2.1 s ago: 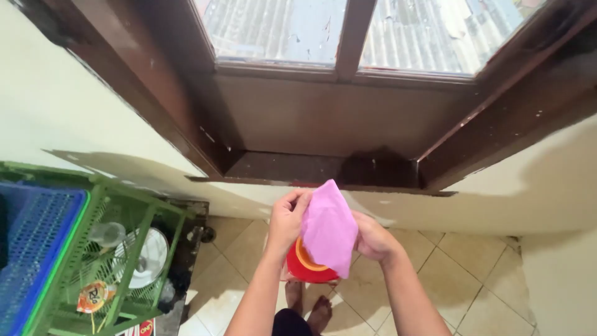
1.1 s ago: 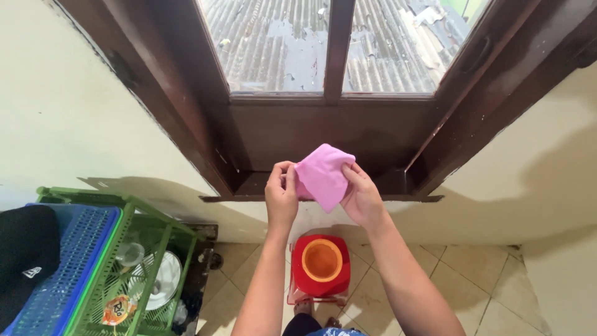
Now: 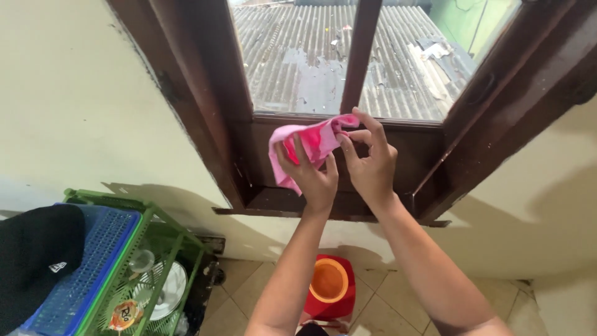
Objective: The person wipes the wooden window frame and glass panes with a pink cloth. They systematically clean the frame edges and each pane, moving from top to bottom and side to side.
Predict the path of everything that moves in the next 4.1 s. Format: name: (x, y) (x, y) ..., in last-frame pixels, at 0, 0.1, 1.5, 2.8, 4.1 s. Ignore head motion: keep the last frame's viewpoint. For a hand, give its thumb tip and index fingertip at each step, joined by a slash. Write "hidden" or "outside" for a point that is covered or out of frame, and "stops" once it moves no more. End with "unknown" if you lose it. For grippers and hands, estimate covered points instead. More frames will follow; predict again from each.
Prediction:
pink cleaning cloth: (306, 147) (295, 129) (256, 78) (207, 23) (200, 8)
left hand: (328, 150)/(296, 134) (324, 139)/(293, 117) (270, 84)/(257, 88) (228, 51)/(216, 31) (220, 52)/(214, 33)
right hand: (339, 134)/(355, 110) (337, 124)/(347, 107) (284, 62)/(268, 38) (221, 36)/(202, 23) (214, 29)/(203, 25)

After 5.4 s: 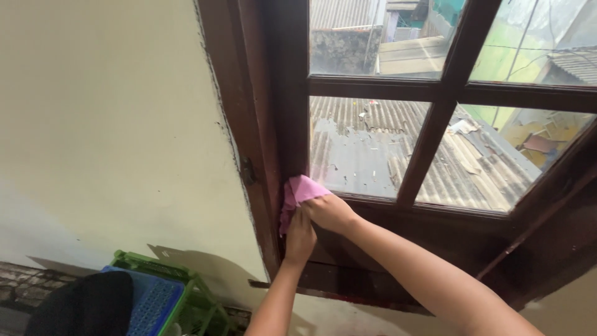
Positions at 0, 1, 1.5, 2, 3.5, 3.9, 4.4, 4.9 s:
pink cleaning cloth: (299, 194) (299, 178) (314, 168) (320, 142) (326, 185) (339, 106) (343, 191) (360, 108)
left hand: (303, 223)/(308, 203) (298, 211)/(300, 190) (313, 198)/(318, 176) (320, 168)/(327, 144) (330, 211)/(340, 185) (348, 140)/(358, 113) (337, 213)/(348, 199) (369, 139)/(382, 111)
right hand: (307, 204)/(298, 201) (304, 193)/(300, 190) (308, 181)/(302, 174) (326, 153)/(315, 144) (339, 195)/(323, 184) (355, 116)/(339, 108) (358, 205)/(343, 194) (381, 120)/(362, 106)

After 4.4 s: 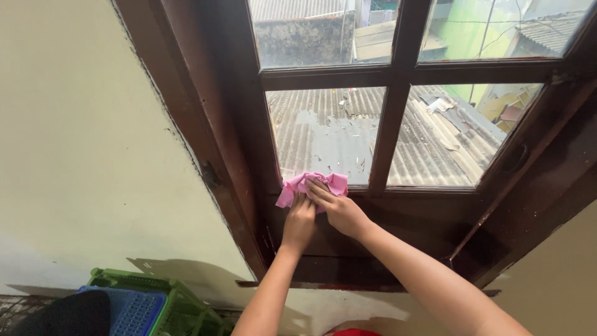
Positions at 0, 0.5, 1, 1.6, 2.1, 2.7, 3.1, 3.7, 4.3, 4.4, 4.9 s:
pink cleaning cloth: (312, 188) (311, 104) (327, 188) (336, 117) (339, 189) (354, 137) (357, 184) (374, 131) (361, 163) (373, 127) (362, 185)
left hand: (309, 210)/(319, 195) (326, 134)/(335, 105) (326, 215)/(334, 198) (334, 148)/(346, 126) (337, 216)/(344, 200) (358, 165)/(370, 145) (358, 211)/(368, 188) (374, 163)/(381, 138) (371, 202)/(383, 168) (383, 172)/(394, 134) (362, 210)/(367, 199)
right hand: (326, 201)/(310, 191) (333, 114)/(312, 102) (347, 204)/(328, 191) (354, 135)/(329, 119) (363, 203)/(342, 188) (374, 151)/(355, 133) (380, 197)/(364, 181) (384, 147)/(368, 129) (384, 175)/(370, 159) (392, 140)/(380, 129) (382, 195)/(366, 184)

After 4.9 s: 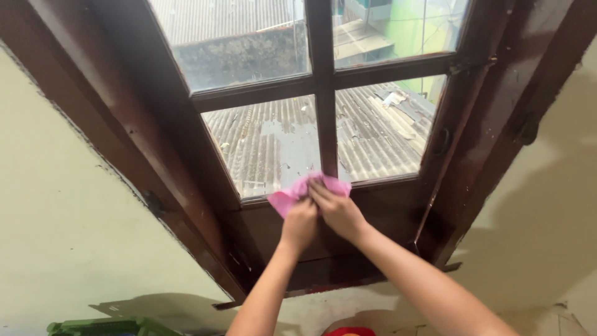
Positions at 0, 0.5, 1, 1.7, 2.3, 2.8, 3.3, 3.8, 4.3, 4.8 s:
pink cleaning cloth: (309, 190) (325, 122) (324, 148) (330, 112) (333, 200) (346, 100) (343, 189) (361, 97) (359, 190) (395, 95)
left hand: (314, 214)/(318, 202) (346, 163)/(347, 133) (333, 178)/(336, 156) (340, 155)/(348, 124) (334, 227)/(336, 211) (362, 139)/(368, 108) (353, 208)/(353, 196) (370, 138)/(377, 107) (365, 213)/(366, 198) (391, 132)/(407, 100)
right hand: (325, 197)/(309, 190) (336, 140)/(321, 129) (335, 160)/(325, 149) (342, 131)/(331, 116) (342, 211)/(331, 204) (367, 116)/(353, 101) (358, 193)/(345, 183) (379, 111)/(363, 97) (373, 199)/(360, 190) (410, 104)/(397, 89)

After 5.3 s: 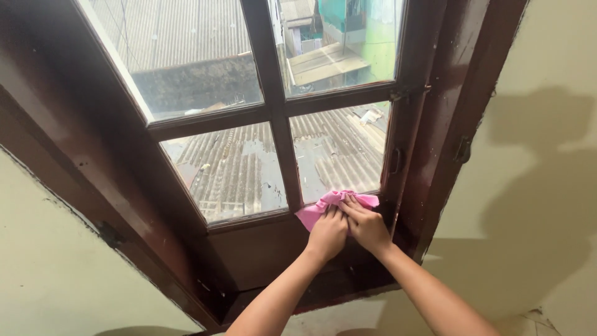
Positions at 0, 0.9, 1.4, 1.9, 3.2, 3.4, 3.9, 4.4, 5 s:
pink cleaning cloth: (335, 205) (354, 203) (377, 111) (366, 199) (403, 109) (400, 109) (393, 159) (380, 195) (379, 202)
left hand: (343, 226)/(346, 210) (357, 226)/(364, 212) (377, 146)/(395, 117) (366, 223)/(376, 207) (414, 148)/(425, 126) (403, 141)/(417, 125) (399, 182)/(411, 167) (387, 220)/(394, 212) (387, 226)/(392, 219)
right hand: (347, 214)/(336, 205) (369, 212)/(358, 198) (395, 123)/(384, 103) (380, 211)/(370, 195) (425, 136)/(421, 108) (418, 131)/(413, 104) (413, 185)/(415, 162) (402, 211)/(398, 194) (401, 216)/(397, 204)

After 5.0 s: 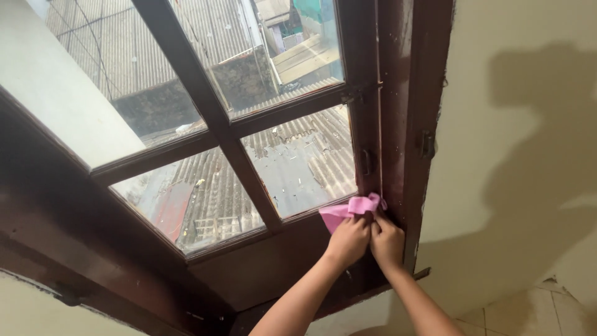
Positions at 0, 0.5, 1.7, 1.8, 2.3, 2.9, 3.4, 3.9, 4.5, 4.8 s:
pink cleaning cloth: (353, 209) (325, 128) (330, 164) (333, 188) (300, 130) (315, 208) (296, 135) (299, 208) (287, 186) (289, 204)
left hand: (364, 234)/(369, 225) (342, 161)/(345, 128) (333, 196)/(339, 178) (336, 216)/(340, 200) (318, 171)/(321, 136) (325, 239)/(329, 218) (296, 172)/(301, 148) (308, 234)/(310, 212) (294, 220)/(292, 199) (297, 238)/(292, 215)
right hand: (376, 222)/(371, 209) (351, 144)/(336, 123) (339, 177)/(328, 169) (343, 199)/(333, 191) (319, 143)/(305, 132) (329, 218)/(316, 213) (302, 153)/(285, 143) (312, 217)/(296, 210) (289, 203)/(276, 199) (291, 217)/(273, 212)

